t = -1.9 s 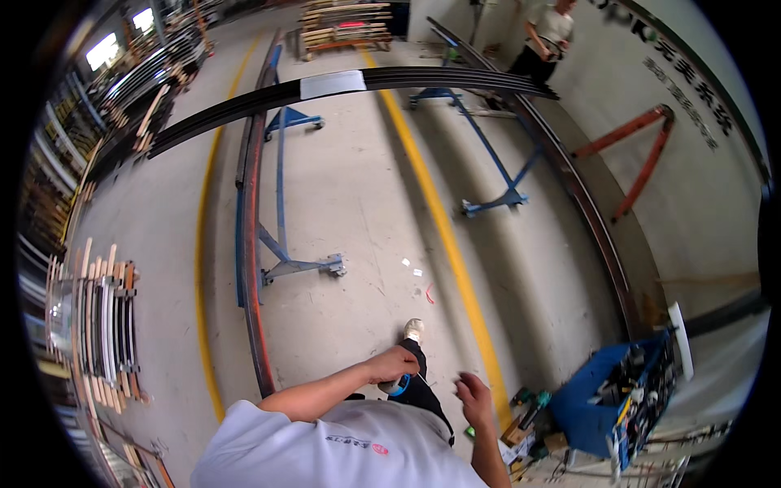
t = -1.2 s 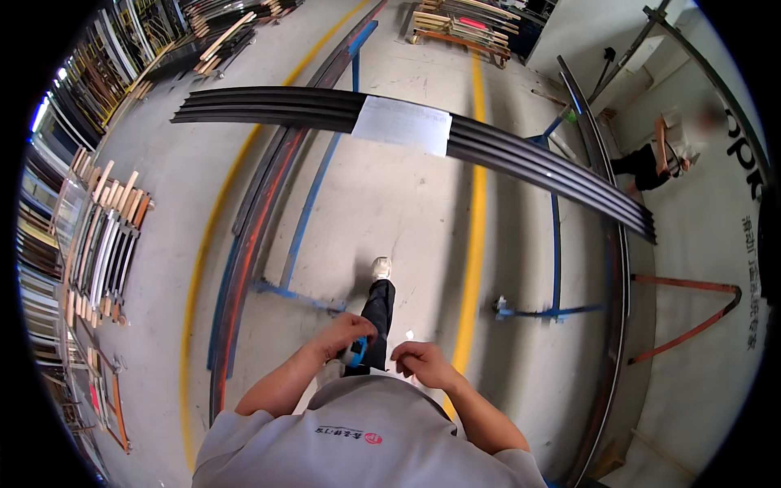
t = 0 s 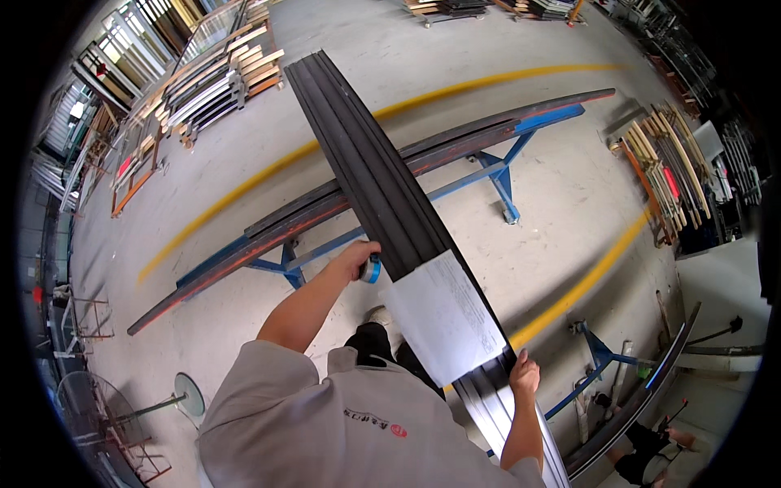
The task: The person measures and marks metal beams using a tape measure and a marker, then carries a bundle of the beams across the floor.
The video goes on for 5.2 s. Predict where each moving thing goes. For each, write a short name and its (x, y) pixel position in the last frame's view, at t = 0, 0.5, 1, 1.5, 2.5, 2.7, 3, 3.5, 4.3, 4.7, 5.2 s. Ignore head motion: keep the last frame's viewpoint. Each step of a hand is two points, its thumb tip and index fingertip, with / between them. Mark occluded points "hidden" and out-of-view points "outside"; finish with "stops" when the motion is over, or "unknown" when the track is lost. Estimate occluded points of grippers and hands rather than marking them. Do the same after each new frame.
bundle of dark metal beams with paper label: (442, 311) (430, 389) (399, 422) (368, 419) stops
blue tape measure: (371, 270) (356, 379) (328, 419) (321, 422) (229, 334) (244, 335) (258, 314) (229, 302) (287, 332) (289, 329) (285, 336)
thin silver scribing marker: hidden hidden hidden (532, 432) (227, 312) hidden hidden hidden (319, 324) (272, 301) (227, 276)
left hand: (382, 247)/(380, 251) (368, 365)/(367, 369) (336, 409)/(333, 410) (317, 421)/(321, 425) (204, 317)/(209, 310) (170, 214)/(176, 209) (189, 201)/(193, 201) (193, 216)/(196, 210) (206, 241)/(211, 228) (202, 239)/(207, 225) (207, 245)/(211, 230)
right hand: (525, 350)/(520, 367) (529, 408)/(525, 422) (507, 428)/(508, 440) (515, 434)/(521, 433) (223, 337)/(228, 322) (280, 342)/(289, 338) (289, 320)/(296, 321) unknown

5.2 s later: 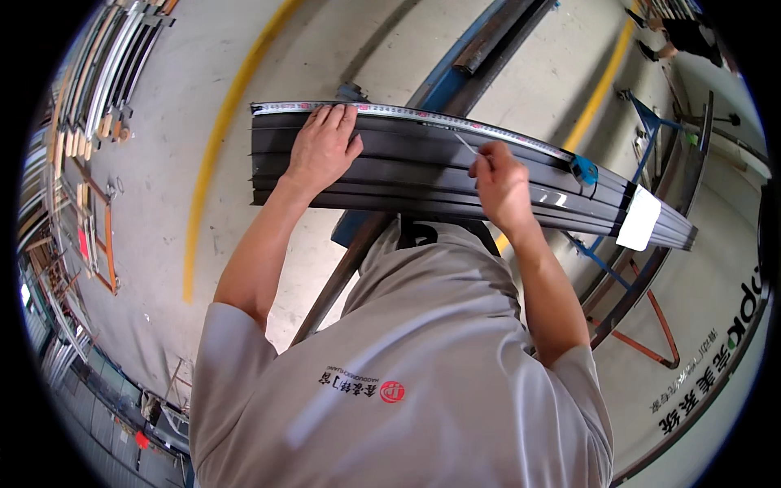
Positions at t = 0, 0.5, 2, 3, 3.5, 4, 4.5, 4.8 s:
thin silver scribing marker: (467, 146) hidden (392, 124) (378, 120) stops
left hand: (355, 136)/(352, 106) (357, 136)/(354, 108) (347, 142)/(352, 120) stops
right hand: (482, 157)/(480, 151) (461, 136)/(464, 138) (395, 129)/(397, 127) (387, 128)/(389, 123) (383, 131)/(384, 124) stops

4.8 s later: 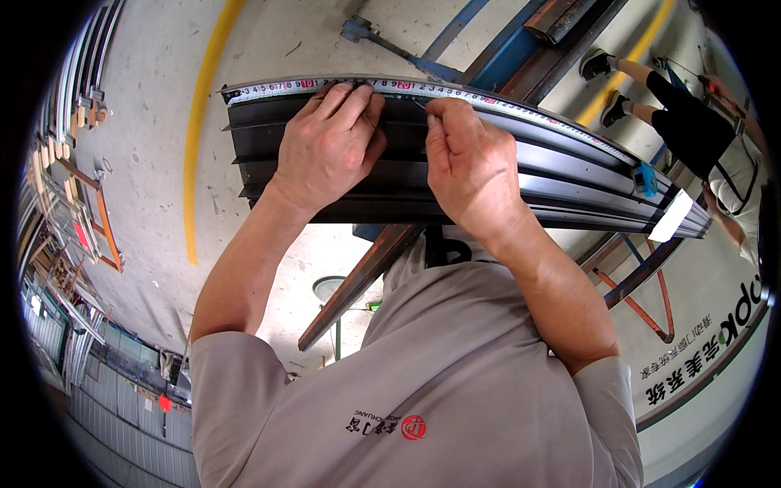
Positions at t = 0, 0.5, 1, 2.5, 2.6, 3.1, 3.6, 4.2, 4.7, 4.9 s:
thin silver scribing marker: (421, 105) (418, 104) (416, 104) (380, 123) (380, 125) (376, 126) (377, 125) (378, 127) (405, 132) (397, 134)
left hand: (371, 130)/(377, 97) (372, 130)/(378, 98) (372, 130)/(378, 98) (371, 139)/(375, 108) (370, 139)/(373, 113) (368, 139)/(372, 109) (370, 137)/(372, 105) (369, 136)/(371, 107) (375, 150)/(374, 110) (375, 147)/(377, 107)
right hand: (432, 125)/(436, 112) (429, 124)/(433, 112) (428, 123)/(432, 112) (386, 158)/(392, 100) (386, 156)/(392, 99) (388, 143)/(388, 110) (391, 135)/(389, 115) (393, 151)/(392, 118) (417, 118)/(390, 129) (408, 138)/(386, 129)

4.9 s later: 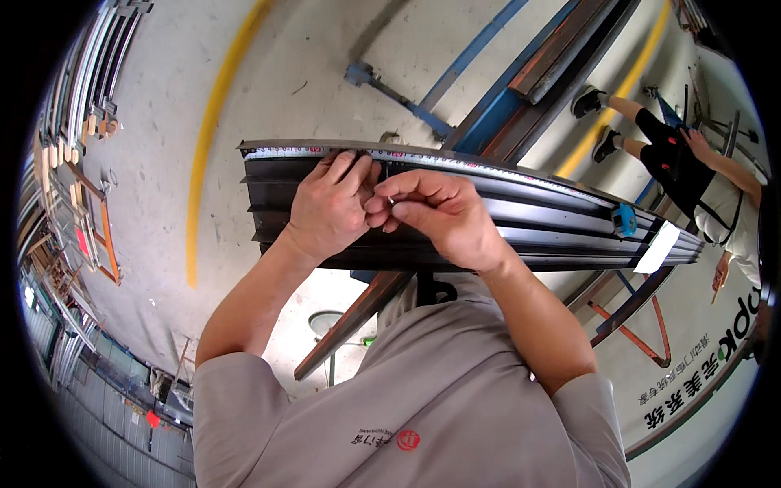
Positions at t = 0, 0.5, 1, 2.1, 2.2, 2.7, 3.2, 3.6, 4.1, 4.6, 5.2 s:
thin silver scribing marker: (390, 200) hidden hidden hidden hidden hidden hidden (389, 143) (388, 162) (386, 176) hidden
left hand: (372, 205)/(374, 170) (379, 199)/(378, 179) (380, 180)/(375, 162) (379, 170)/(375, 149) (380, 170)/(376, 149) (381, 167)/(379, 149) (382, 171)/(372, 153) (371, 175)/(374, 151) (364, 175)/(376, 150) (355, 167)/(369, 146) (356, 170)/(370, 151)
right hand: (399, 203)/(381, 195) (405, 181)/(382, 192) (392, 170)/(376, 172) (406, 171)/(398, 165) (415, 171)/(414, 164) (418, 166)/(417, 161) (412, 166)/(418, 162) (416, 171)/(408, 165) (405, 161)/(393, 160) (402, 167)/(397, 166) (373, 181)/(376, 169)

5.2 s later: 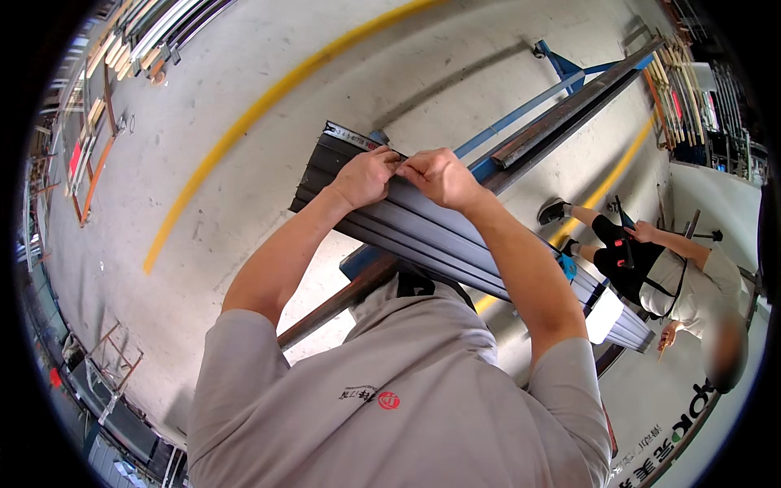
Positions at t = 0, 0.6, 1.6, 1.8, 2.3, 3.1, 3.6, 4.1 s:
blue tape measure: (566, 266) (566, 266) (566, 266) (566, 266) (566, 266) (570, 263) (569, 382) (571, 424)
left hand: (383, 177)/(397, 168) (377, 165)/(391, 159) (366, 154)/(377, 149) (361, 153)/(372, 148) (358, 150)/(372, 146) (354, 145)/(366, 135) (472, 245)/(485, 226) (642, 370)/(662, 381)
right hand: (402, 176)/(405, 171) (388, 163)/(394, 162) (365, 158)/(374, 150) (366, 157)/(372, 149) (403, 134)/(405, 119) (550, 251)/(572, 255) (536, 343)/(542, 341) (519, 379)/(516, 371)

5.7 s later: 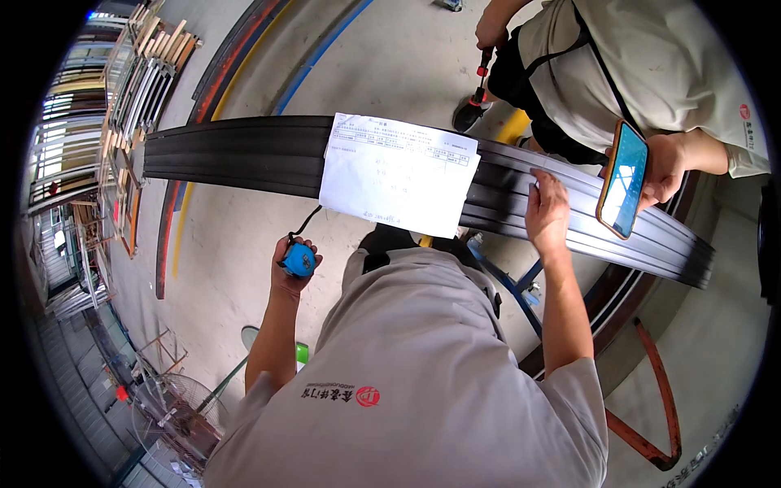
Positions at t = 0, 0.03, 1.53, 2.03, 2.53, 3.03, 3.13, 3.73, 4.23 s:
bundle of dark metal beams with paper label: (398, 173) (398, 173) (370, 145) (368, 134) stops
blue tape measure: (298, 260) (297, 256) (256, 162) (238, 159) (380, 190) (432, 210) (447, 234) (441, 274) (403, 221)
thin silver scribing marker: (545, 162) (549, 156) hidden (459, 147) (416, 159) (509, 200) (524, 207) (589, 245) hidden
left hand: (284, 237)/(298, 241) (283, 235)/(296, 238) (261, 147)/(270, 147) (252, 150)/(268, 151) (375, 149)/(389, 162) (429, 185)/(443, 191) (447, 204)/(462, 210) (408, 216)/(426, 239) (398, 190)/(409, 198)
right hand: (533, 189)/(534, 171) (534, 184)/(536, 166) (473, 143)/(495, 159) (436, 176)/(457, 147) (375, 216)/(411, 160) (416, 223)/(446, 201) (445, 241)/(464, 220) (560, 262)/(583, 249) (587, 211)/(596, 216)

